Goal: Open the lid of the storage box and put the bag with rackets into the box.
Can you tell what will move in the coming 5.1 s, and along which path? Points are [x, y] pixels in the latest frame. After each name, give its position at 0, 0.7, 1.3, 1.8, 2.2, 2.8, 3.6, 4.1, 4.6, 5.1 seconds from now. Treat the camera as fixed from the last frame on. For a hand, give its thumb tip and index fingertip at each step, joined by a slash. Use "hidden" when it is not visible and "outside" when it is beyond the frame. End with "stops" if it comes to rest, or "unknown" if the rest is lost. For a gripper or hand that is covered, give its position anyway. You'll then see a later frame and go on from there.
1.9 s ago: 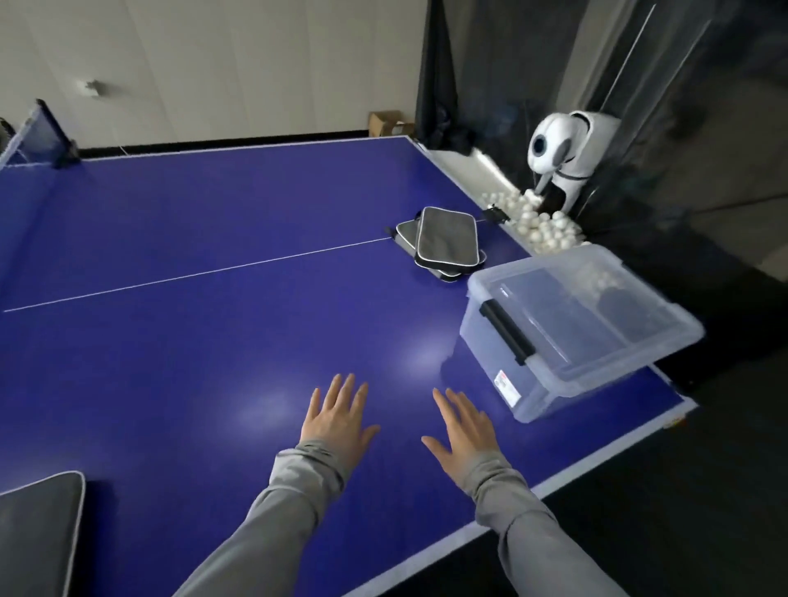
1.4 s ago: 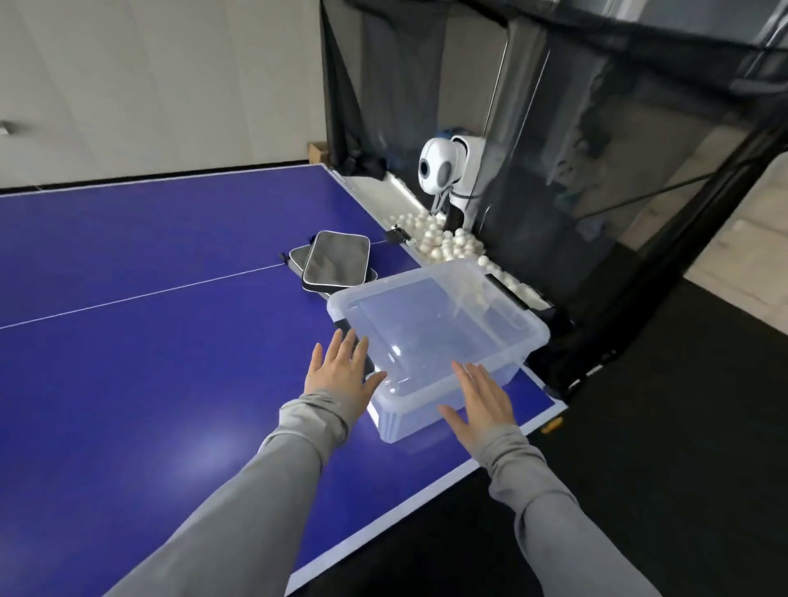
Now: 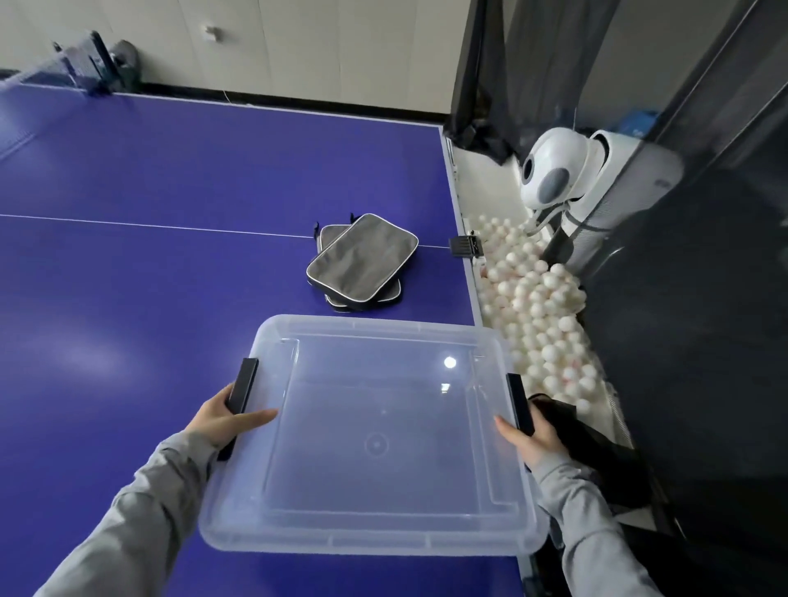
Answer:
clear plastic box lid: [377, 437] [376, 439] [376, 441] [377, 439] [376, 435] [348, 346] [111, 253] [163, 276] [194, 287] [190, 288]
left hand: [278, 417]/[266, 392] [269, 421]/[267, 401] [263, 426]/[258, 400] [271, 420]/[224, 385] [268, 437]/[246, 403] [221, 369]/[175, 322] outside [76, 274]/[62, 267] [124, 290]/[102, 279] [124, 293]/[97, 276]
right hand: [496, 420]/[503, 402] [497, 422]/[498, 404] [499, 426]/[505, 404] [489, 437]/[520, 412] [491, 442]/[521, 407] [463, 351]/[497, 317] [206, 261]/[249, 251] [227, 279]/[265, 273] [252, 292]/[285, 287] [252, 299]/[283, 287]

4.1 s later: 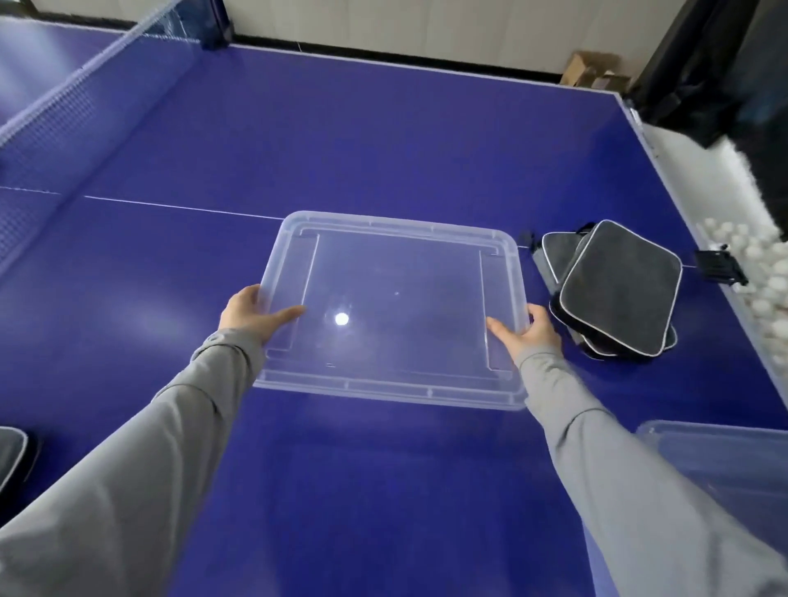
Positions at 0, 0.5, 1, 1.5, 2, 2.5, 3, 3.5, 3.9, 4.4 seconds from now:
gray racket bag with white piping: [10, 458] [10, 458] [10, 458] [10, 458] [10, 458] [10, 458] outside outside outside [151, 484]
left hand: [302, 307]/[273, 293] [328, 317]/[291, 298] [328, 321]/[289, 295] [314, 387]/[283, 342] [174, 552]/[131, 489] outside outside outside outside outside/[4, 540]
right hand: [486, 320]/[521, 309] [479, 325]/[512, 317] [484, 335]/[516, 320] [458, 377]/[480, 340] [330, 502]/[347, 436] [66, 565]/[129, 481] outside/[24, 501] outside/[8, 487] outside/[16, 413] outside/[214, 582]

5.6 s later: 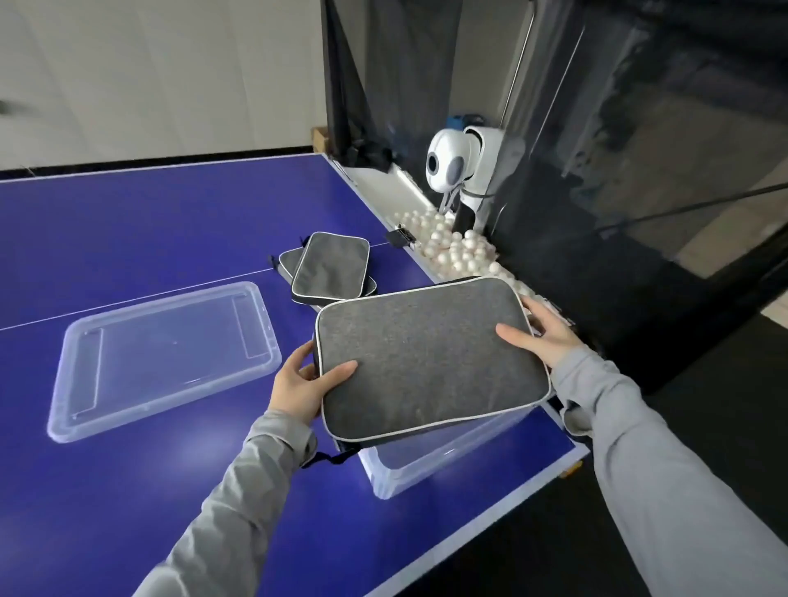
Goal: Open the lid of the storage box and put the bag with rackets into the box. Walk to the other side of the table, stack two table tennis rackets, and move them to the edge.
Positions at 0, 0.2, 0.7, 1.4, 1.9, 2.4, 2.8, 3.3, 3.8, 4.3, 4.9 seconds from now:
gray racket bag with white piping: [431, 357] [452, 333] [445, 362] [441, 387] [444, 390] [444, 390] [444, 390] hidden hidden hidden hidden
left hand: [361, 365]/[326, 340] [387, 345]/[359, 328] [408, 391]/[369, 381] [405, 411]/[364, 404] [404, 378]/[369, 357] [322, 389]/[270, 374] outside outside outside unknown
right hand: [494, 329]/[505, 296] [501, 316]/[508, 283] [472, 346]/[470, 321] [468, 377]/[470, 358] [453, 346]/[456, 315] [362, 358]/[353, 318] [229, 590]/[195, 537] outside outside outside unknown

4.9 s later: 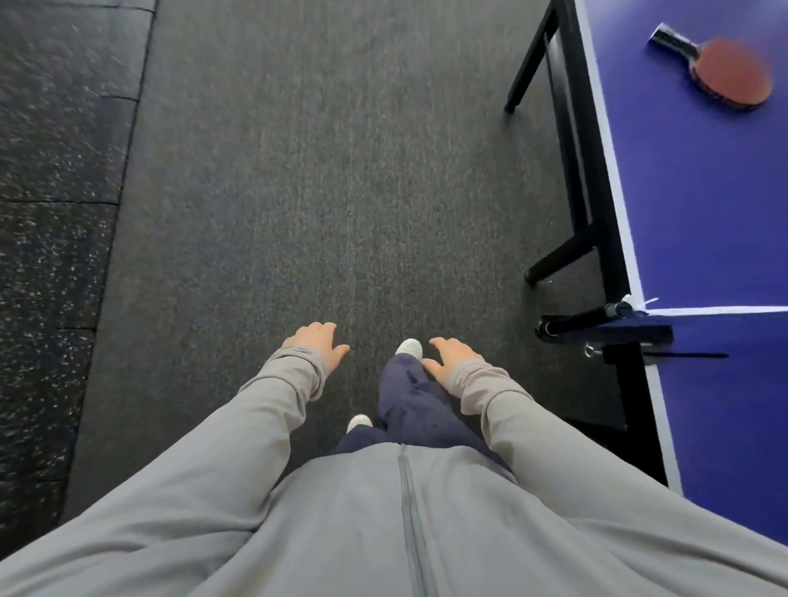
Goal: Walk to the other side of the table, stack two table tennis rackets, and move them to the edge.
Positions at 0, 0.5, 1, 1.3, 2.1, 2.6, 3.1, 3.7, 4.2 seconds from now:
dark red racket with black-gray handle: [726, 71] [726, 71] [726, 71] [726, 71] [726, 71] [708, 91] outside outside outside
left hand: [344, 341]/[329, 325] [409, 205]/[394, 190] [454, 104]/[448, 98] [507, 82]/[505, 78] [698, 67]/[723, 39] [664, 61]/[666, 49] outside outside outside
right hand: [424, 357]/[433, 342] [472, 226]/[482, 222] [497, 132]/[510, 142] [534, 101]/[547, 115] [724, 156]/[733, 177] [779, 168]/outside outside outside outside

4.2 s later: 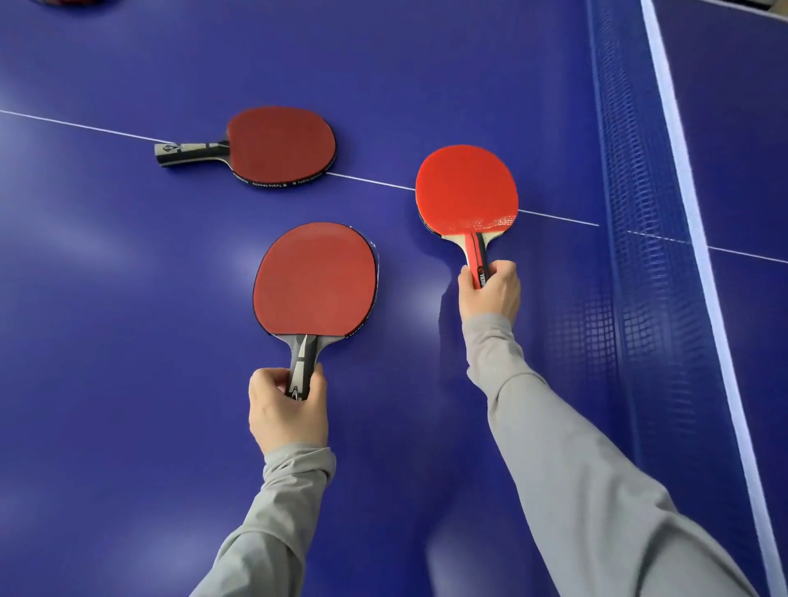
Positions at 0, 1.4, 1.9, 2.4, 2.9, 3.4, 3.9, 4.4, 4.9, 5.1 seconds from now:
dark red racket with black-gray handle: [315, 283] [332, 466] [323, 478] [381, 478] [437, 478] [385, 528] outside outside hidden hidden
bright red racket with red-black handle: [467, 193] [393, 473] [384, 476] [382, 460] [374, 461] [307, 508] outside outside hidden hidden
left hand: [313, 366]/[292, 381] outside outside outside/[355, 582] outside/[343, 596] outside outside outside unknown
right hand: [467, 266]/[486, 273] outside outside outside outside/[493, 590] outside outside outside outside outside

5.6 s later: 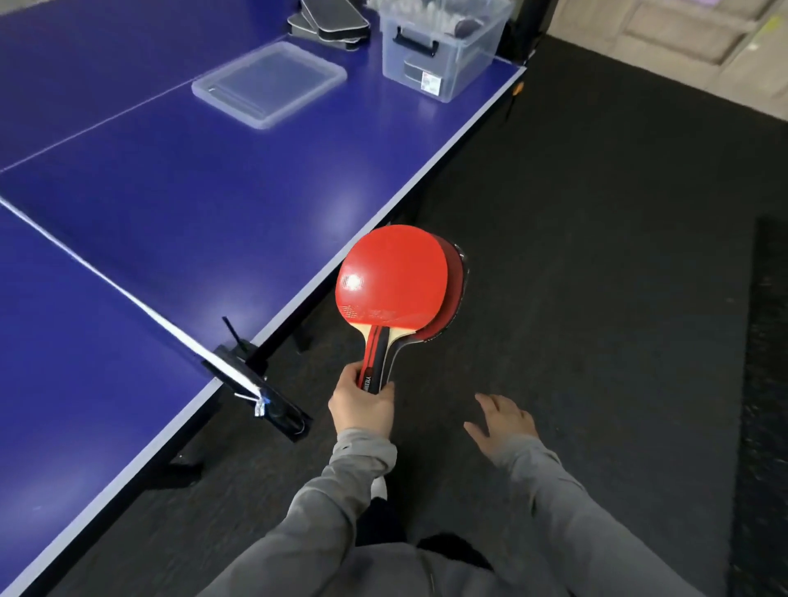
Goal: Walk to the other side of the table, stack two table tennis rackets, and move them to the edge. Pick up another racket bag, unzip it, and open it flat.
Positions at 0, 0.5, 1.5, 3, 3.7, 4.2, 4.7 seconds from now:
dark red racket with black-gray handle: [452, 286] [406, 247] [224, 227] [203, 249] [202, 239] [202, 239] hidden
bright red racket with red-black handle: [392, 279] [351, 258] [182, 270] [169, 294] [163, 291] [163, 291] hidden
left hand: [388, 380]/[374, 367] [378, 322]/[366, 315] [251, 281]/[243, 281] [245, 292]/[211, 304] [302, 201]/[270, 186] [399, 107]/[375, 89] [457, 32]/[434, 16]
right hand: [466, 419]/[478, 390] [467, 345]/[467, 331] [341, 219]/[331, 205] [310, 232]/[295, 209] [333, 186]/[325, 166] [433, 105]/[433, 85] [500, 56]/[503, 37]

